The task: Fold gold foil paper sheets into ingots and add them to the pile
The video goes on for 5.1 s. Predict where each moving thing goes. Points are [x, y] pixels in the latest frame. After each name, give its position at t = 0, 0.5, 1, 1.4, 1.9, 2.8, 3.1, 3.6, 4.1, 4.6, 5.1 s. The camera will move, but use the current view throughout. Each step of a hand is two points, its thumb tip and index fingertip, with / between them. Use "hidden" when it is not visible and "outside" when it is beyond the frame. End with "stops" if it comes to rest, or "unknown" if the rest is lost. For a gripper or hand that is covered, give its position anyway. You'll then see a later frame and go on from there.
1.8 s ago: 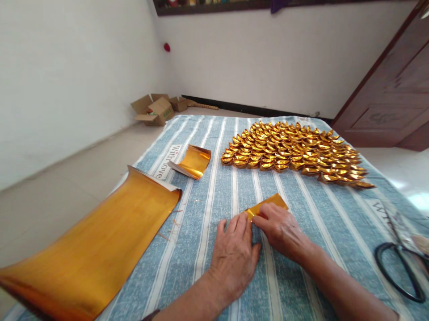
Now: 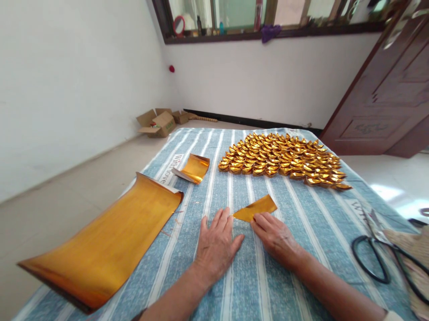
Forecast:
left hand: [239, 233]/[235, 218] [236, 234]/[230, 217] [247, 237]/[250, 224] [244, 219]/[246, 217] [254, 206]/[256, 211] [250, 207]/[259, 206] [238, 225]/[245, 227] [236, 226]/[246, 221] [240, 219]/[244, 222] [240, 214]/[241, 221] [249, 231]/[252, 223]
right hand: [253, 230]/[251, 228] [252, 229]/[249, 227] [255, 224]/[251, 226] [267, 207]/[266, 209] [252, 227]/[257, 239] [258, 216]/[255, 214] [256, 220]/[252, 216] [258, 219]/[254, 216] [255, 218]/[256, 218] [254, 219]/[257, 222] [253, 216]/[256, 222]

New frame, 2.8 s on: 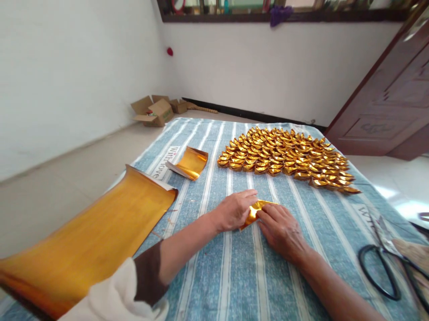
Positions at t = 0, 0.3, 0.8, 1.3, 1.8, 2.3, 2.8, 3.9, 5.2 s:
left hand: [250, 209]/[260, 208] [237, 229]/[244, 231] [235, 230]/[245, 225] [239, 222]/[244, 225] [240, 217]/[240, 224] [250, 238]/[253, 229] [264, 258]/[255, 227] [255, 259]/[255, 227] [256, 260]/[256, 227]
right hand: [259, 219]/[255, 217] [256, 223]/[252, 218] [258, 222]/[254, 218] [256, 221]/[257, 221] [255, 222]/[257, 225] [254, 220]/[256, 225] stops

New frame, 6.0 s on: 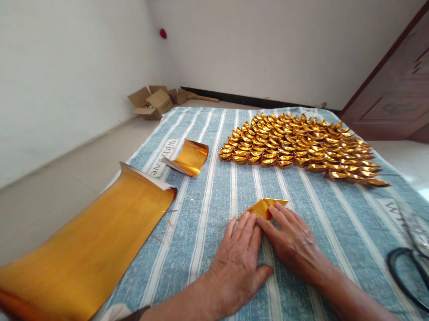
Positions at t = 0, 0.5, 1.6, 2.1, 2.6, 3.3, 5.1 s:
small folded gold foil sheet: [262, 209] [263, 209] [263, 209] [262, 209] [261, 210] [263, 209] [266, 225]
left hand: [265, 269]/[264, 226] [265, 270]/[262, 227] [262, 259]/[261, 224] [251, 251]/[249, 222] [241, 243]/[239, 222] [251, 213]/[248, 216] [257, 223]/[252, 230]

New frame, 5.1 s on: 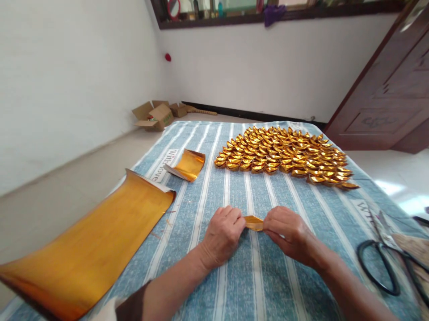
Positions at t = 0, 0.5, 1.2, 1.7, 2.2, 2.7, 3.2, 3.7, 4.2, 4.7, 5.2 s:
left hand: [245, 221]/[242, 228] [244, 227]/[243, 232] [242, 225]/[243, 232] [241, 225]/[243, 233] [241, 224]/[239, 232] [243, 221]/[250, 223] [250, 233]/[256, 228] [248, 236]/[255, 229] [246, 237]/[253, 228] [253, 246]/[255, 228] [252, 246]/[255, 231]

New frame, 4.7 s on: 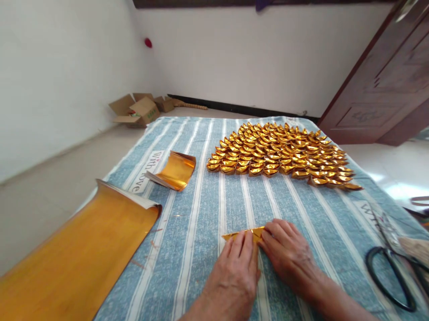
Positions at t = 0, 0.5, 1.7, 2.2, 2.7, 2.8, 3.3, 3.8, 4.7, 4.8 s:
small folded gold foil sheet: [253, 235] [254, 233] [256, 235] [255, 234] [254, 236] [254, 236] [253, 237] [251, 237] [250, 244] [252, 242]
left hand: [257, 265]/[257, 243] [256, 266]/[258, 246] [258, 272]/[257, 247] [254, 278]/[258, 245] [251, 282]/[252, 247] [250, 281]/[252, 247] [247, 275]/[246, 248] [242, 267]/[240, 253] [249, 239]/[251, 238] [250, 238]/[251, 238]
right hand: [263, 239]/[262, 245] [266, 250]/[257, 240] [264, 257]/[258, 246] [262, 255]/[258, 245] [260, 256]/[258, 244] [260, 256]/[259, 245] [260, 256]/[260, 246] [259, 256]/[261, 248] [263, 246]/[261, 253] [270, 240]/[266, 246]

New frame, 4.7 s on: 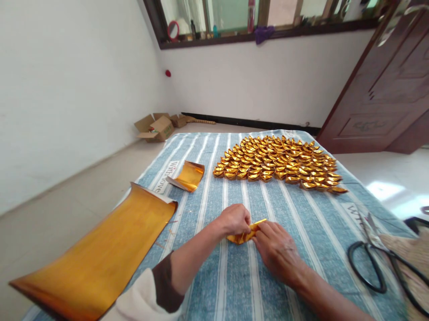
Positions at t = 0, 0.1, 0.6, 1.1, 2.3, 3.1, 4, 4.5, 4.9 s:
small folded gold foil sheet: [247, 235] [248, 233] [253, 222] [241, 235] [240, 236] [240, 230] stops
left hand: [246, 232]/[248, 231] [247, 230]/[248, 231] [247, 220]/[248, 225] [239, 239]/[242, 238] [242, 243]/[243, 245] [238, 241]/[241, 243] [236, 234]/[238, 227] stops
right hand: [256, 234]/[255, 242] [261, 229]/[259, 235] [263, 226]/[258, 229] [250, 250]/[246, 252] [247, 248]/[244, 250] [246, 238]/[246, 244] [245, 238]/[247, 244] stops

